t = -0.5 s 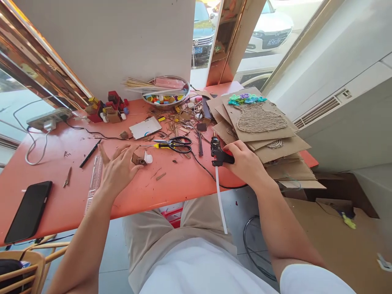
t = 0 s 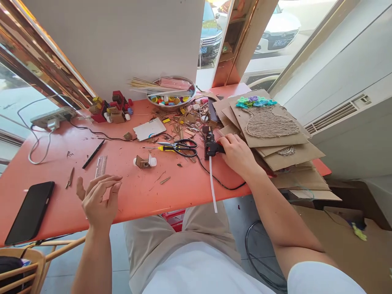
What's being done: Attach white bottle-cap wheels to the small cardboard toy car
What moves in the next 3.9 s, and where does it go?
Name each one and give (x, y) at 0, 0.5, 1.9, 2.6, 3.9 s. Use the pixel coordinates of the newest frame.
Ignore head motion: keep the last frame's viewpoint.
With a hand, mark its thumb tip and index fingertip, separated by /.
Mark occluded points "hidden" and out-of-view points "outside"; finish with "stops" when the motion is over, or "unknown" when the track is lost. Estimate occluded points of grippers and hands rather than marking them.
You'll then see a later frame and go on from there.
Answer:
left hand: (116, 180)/(121, 187) (129, 176)/(128, 167) (138, 167)/(141, 159) stops
right hand: (218, 150)/(213, 145) (200, 155)/(192, 148) (155, 164)/(150, 161) (155, 165)/(148, 157) (154, 165)/(147, 157)

